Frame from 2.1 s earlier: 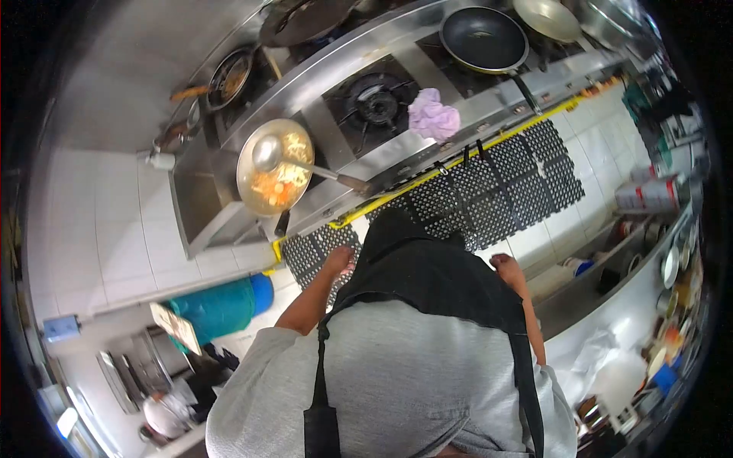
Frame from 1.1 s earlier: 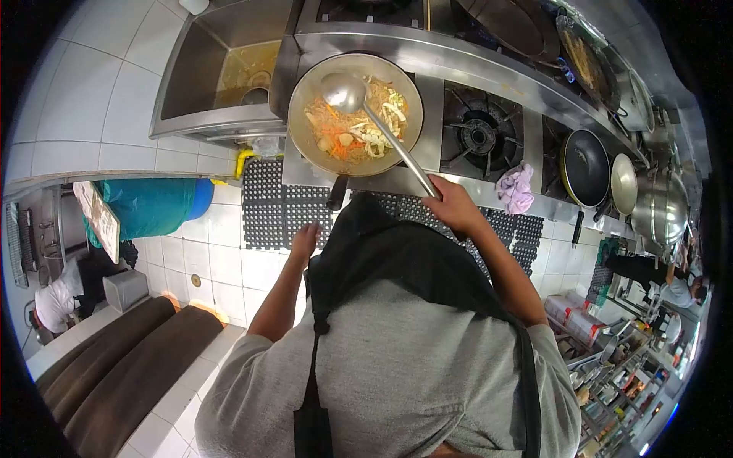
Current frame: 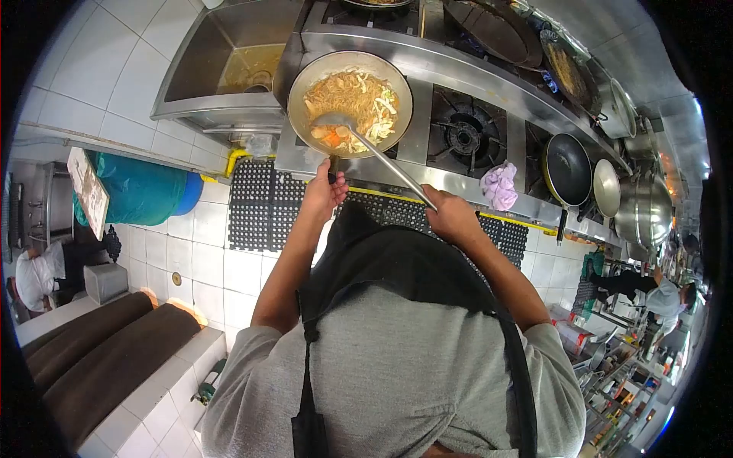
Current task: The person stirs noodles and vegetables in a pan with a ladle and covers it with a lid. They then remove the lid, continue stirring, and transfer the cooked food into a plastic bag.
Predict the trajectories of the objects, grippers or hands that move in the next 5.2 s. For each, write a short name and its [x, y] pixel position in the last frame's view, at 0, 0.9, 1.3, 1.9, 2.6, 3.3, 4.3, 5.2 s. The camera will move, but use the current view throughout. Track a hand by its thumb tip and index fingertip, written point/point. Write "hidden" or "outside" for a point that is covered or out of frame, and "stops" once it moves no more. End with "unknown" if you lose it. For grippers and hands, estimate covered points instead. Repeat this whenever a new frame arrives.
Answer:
long metal ladle: [378, 155] [386, 138] [398, 149] [411, 144] [403, 128] [394, 117] [397, 125] [373, 132]
left hand: [326, 160]/[341, 175] [316, 157]/[326, 175] [311, 158]/[324, 175] stops
right hand: [430, 211]/[427, 184] [433, 202]/[430, 176] [444, 213]/[442, 187] [450, 216]/[453, 191] [413, 170]/[410, 165] [410, 153]/[412, 143] [410, 162]/[408, 161] [399, 188]/[396, 167]

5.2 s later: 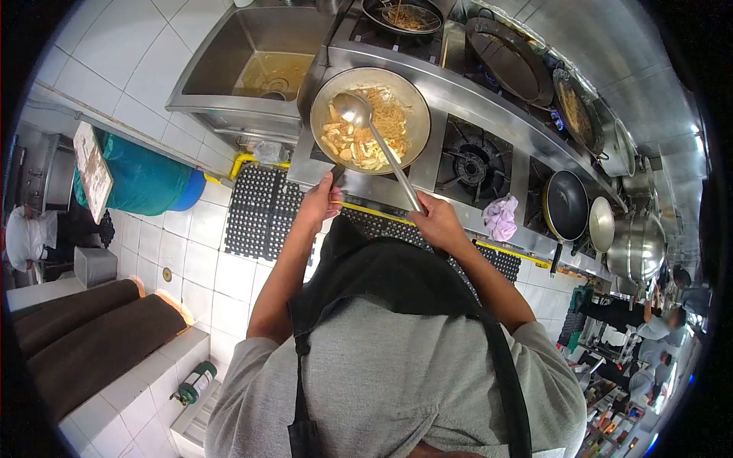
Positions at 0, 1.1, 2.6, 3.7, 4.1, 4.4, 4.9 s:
long metal ladle: [388, 155] [400, 162] [417, 183] [419, 175] [423, 153] [415, 181] [425, 171]
left hand: [328, 173]/[338, 192] [327, 173]/[337, 190] [348, 168]/[357, 176] [365, 179]/[357, 183] [364, 192]/[353, 195] stops
right hand: [413, 213]/[412, 193] [442, 221]/[440, 193] [455, 240]/[452, 213] [451, 231]/[449, 207] [443, 213]/[447, 193] [453, 235]/[450, 211] [456, 227]/[455, 204]

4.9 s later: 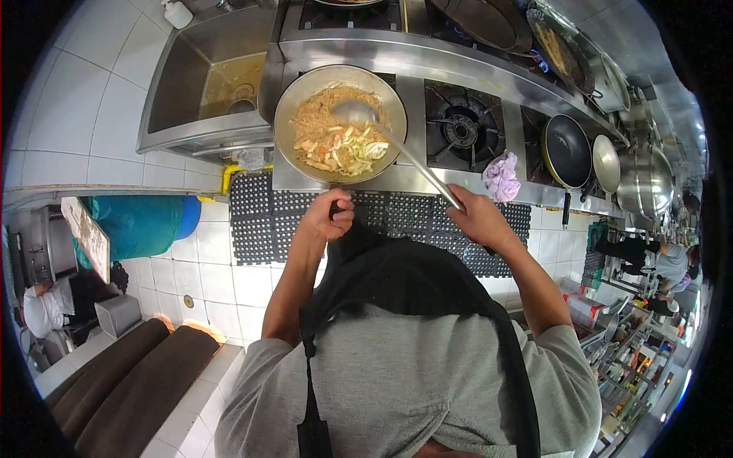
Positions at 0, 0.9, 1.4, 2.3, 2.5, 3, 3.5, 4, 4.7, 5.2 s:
silver wok pan with black handle: [340, 124] [408, 74] [445, 132] [555, 276] [553, 318] [551, 364] [550, 389] [547, 399] [551, 394] [567, 367]
long metal ladle: [410, 157] [482, 129] [478, 194] [542, 343] [535, 374] [535, 403] [534, 430] [516, 451] [521, 426] [542, 385]
stir-fried noodles and vegetables: [340, 131] [402, 83] [448, 135] [556, 296] [557, 334] [554, 375] [556, 398] [549, 409] [549, 392] [564, 368]
left hand: [348, 195]/[337, 201] [396, 194]/[394, 191] [405, 210]/[399, 210] [505, 293]/[503, 292] [516, 322]/[514, 321] [533, 348]/[532, 347] [541, 370]/[540, 368] [540, 384]/[540, 382] [542, 378]/[542, 376] [549, 357]/[550, 354]
right hand: [454, 211]/[449, 185] [489, 213]/[492, 187] [500, 243]/[477, 229] [526, 366]/[525, 349] [519, 390]/[521, 376] [519, 416]/[522, 404] [519, 443]/[524, 432] [507, 457]/[509, 449] [505, 428]/[502, 428] [514, 407]/[520, 402]

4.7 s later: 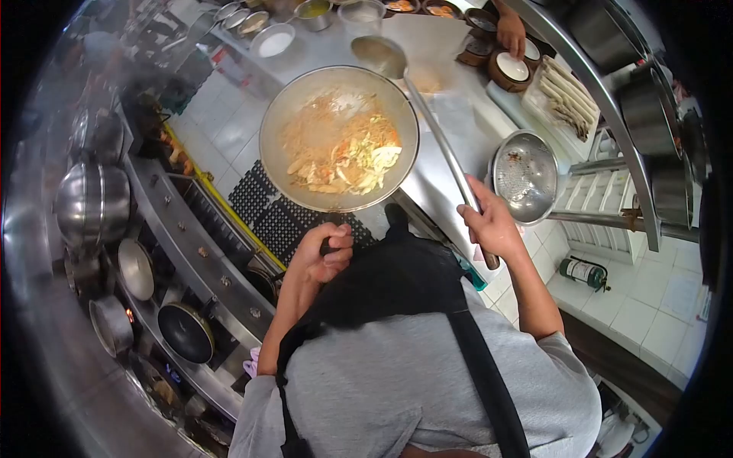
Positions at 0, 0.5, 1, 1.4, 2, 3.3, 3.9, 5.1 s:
silver wok pan with black handle: [339, 139] [282, 172] [272, 192] [282, 185] [341, 136] [348, 104] [299, 149] [260, 194]
long metal ladle: [436, 134] [347, 201] [335, 224] [349, 228] [447, 175] [451, 123] [371, 197] [336, 184]
stir-fried noodles and vegetables: [341, 149] [290, 189] [272, 215] [280, 203] [351, 147] [350, 120] [314, 166] [275, 205]
left hand: [341, 230]/[338, 232] [310, 250]/[306, 252] [304, 255]/[297, 261] [304, 258]/[302, 261] [341, 218]/[339, 219] [348, 184]/[344, 187] [319, 232]/[318, 233] [295, 265]/[293, 269]
right hand: [463, 208]/[464, 180] [419, 258]/[405, 227] [382, 240]/[365, 242] [403, 246]/[377, 254] [492, 215]/[461, 212] [466, 195]/[469, 172] [447, 241]/[431, 213] [406, 229]/[394, 204]

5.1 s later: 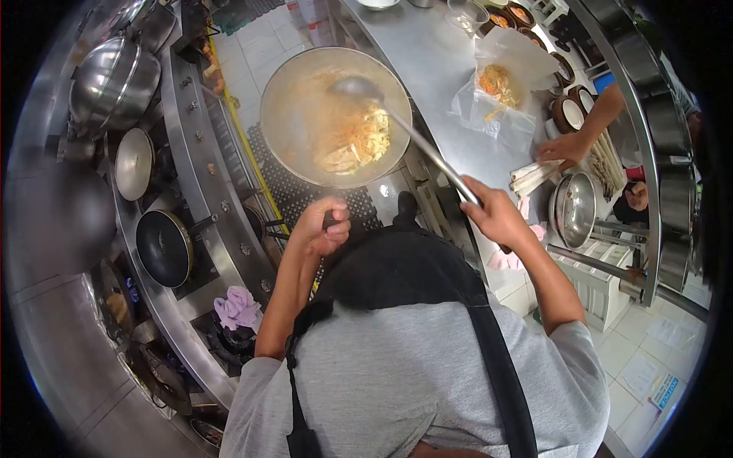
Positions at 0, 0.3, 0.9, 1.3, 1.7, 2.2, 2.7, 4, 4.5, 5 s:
silver wok pan with black handle: [336, 117] [339, 115] [377, 111] [445, 98] [463, 97] [447, 96] [438, 105] [401, 99] [384, 95] [365, 115]
long metal ladle: [418, 140] [414, 187] [444, 192] [515, 183] [569, 155] [552, 143] [540, 142] [461, 175] [457, 177] [445, 187]
stir-fried noodles and vegetables: [349, 134] [344, 139] [367, 139] [447, 107] [521, 84] [509, 86] [503, 84] stops
left hand: [342, 203]/[337, 207] [353, 182]/[345, 190] [369, 183]/[360, 187] [410, 172]/[408, 173] [426, 166]/[429, 166] [417, 171]/[418, 171] [408, 182]/[410, 183] [376, 187]/[374, 187] [366, 184]/[364, 183] [353, 201]/[351, 199]
right hand: [470, 206]/[465, 180] [444, 215]/[426, 215] [484, 223]/[458, 227] [541, 224]/[517, 219] [588, 196]/[567, 183] [557, 157]/[545, 155] [534, 180]/[544, 164] [510, 232]/[504, 201] [501, 238]/[495, 207] [494, 245]/[487, 214]

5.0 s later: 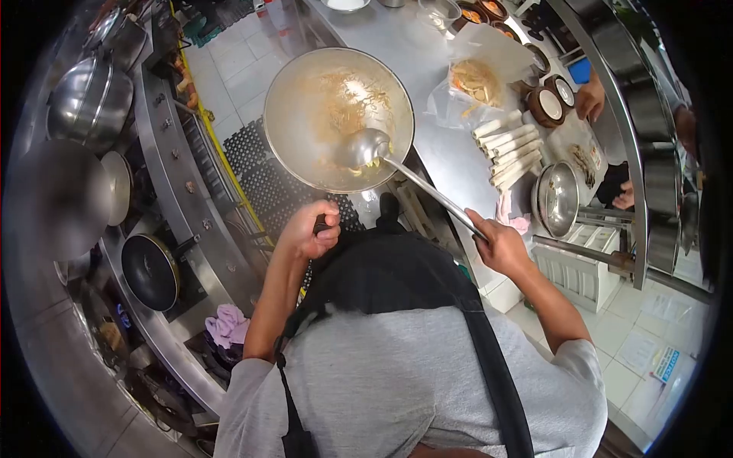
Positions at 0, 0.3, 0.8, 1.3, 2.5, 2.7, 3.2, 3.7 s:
silver wok pan with black handle: [339, 120] [338, 117] [311, 119] [329, 125] [348, 114] [343, 117] [322, 135] [238, 285]
long metal ladle: [425, 187] [406, 136] [406, 150] [388, 181] [514, 125] [519, 135] [411, 171] [315, 273]
left hand: [333, 209]/[331, 207] [331, 210]/[329, 208] [323, 199]/[320, 201] [333, 203]/[329, 210] [339, 202]/[339, 202] [340, 205]/[337, 206] [326, 224]/[326, 223] [308, 338]/[308, 347]
right hand: [479, 240]/[469, 211] [452, 195]/[447, 164] [448, 210]/[446, 186] [443, 200]/[415, 210] [512, 163]/[513, 154] [512, 176]/[506, 175] [463, 229]/[437, 219] [385, 299]/[367, 285]

